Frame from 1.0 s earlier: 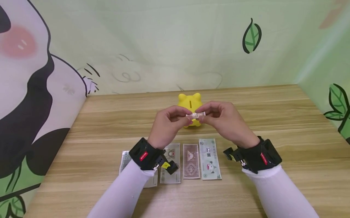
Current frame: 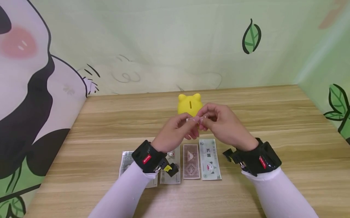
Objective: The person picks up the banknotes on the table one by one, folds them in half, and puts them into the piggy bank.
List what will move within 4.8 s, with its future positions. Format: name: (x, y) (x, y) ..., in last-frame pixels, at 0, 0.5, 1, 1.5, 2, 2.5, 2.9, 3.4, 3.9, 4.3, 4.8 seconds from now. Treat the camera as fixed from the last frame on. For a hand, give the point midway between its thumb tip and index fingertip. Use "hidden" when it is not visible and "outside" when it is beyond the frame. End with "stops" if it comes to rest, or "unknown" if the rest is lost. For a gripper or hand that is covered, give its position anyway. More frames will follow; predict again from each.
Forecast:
left hand: (194, 122) (192, 125) (188, 123) (191, 122) (189, 125) (188, 124) (186, 121) (184, 121) (185, 120) stops

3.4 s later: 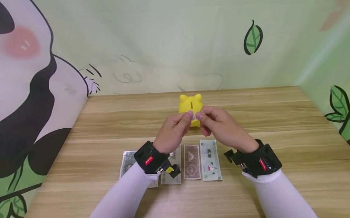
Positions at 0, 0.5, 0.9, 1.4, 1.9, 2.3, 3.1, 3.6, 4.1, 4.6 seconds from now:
reddish-brown banknote: (194, 117) (196, 116) (197, 115) (195, 116) (196, 116) (197, 115) (208, 106) (211, 106) (205, 110) (196, 103)
left hand: (186, 121) (187, 120) (189, 118) (188, 119) (189, 120) (190, 118) (193, 114) (196, 117) stops
right hand: (194, 120) (198, 118) (199, 117) (195, 117) (195, 117) (196, 115) (204, 106) (206, 106) (199, 107) (190, 100)

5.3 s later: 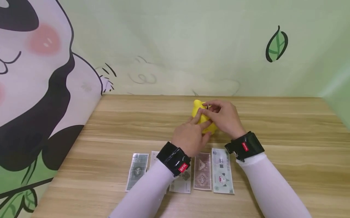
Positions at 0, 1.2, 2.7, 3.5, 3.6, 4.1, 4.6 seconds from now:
left hand: (207, 125) (207, 125) (208, 124) (208, 125) (209, 125) (208, 126) (190, 139)
right hand: (198, 108) (200, 111) (203, 108) (204, 109) (204, 109) (205, 112) (188, 132)

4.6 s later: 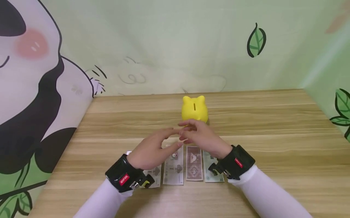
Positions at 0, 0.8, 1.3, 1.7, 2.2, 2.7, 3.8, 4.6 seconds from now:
blue-gray banknote: (131, 169) (131, 169) (131, 169) (133, 167) (131, 158) (161, 134) (207, 109) (205, 113)
left hand: (179, 134) (123, 152) (121, 156) (122, 155) (125, 150) (152, 131) (198, 108) (196, 106)
right hand: (177, 127) (142, 159) (139, 167) (140, 166) (142, 162) (176, 124) (208, 105) (207, 104)

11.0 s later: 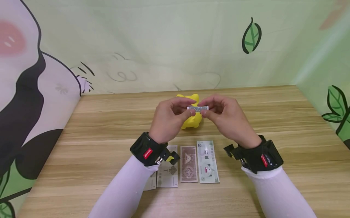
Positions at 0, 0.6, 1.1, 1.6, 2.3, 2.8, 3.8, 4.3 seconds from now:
left hand: (192, 107) (192, 112) (193, 112) (191, 114) (188, 113) (192, 116) (186, 111) (188, 112)

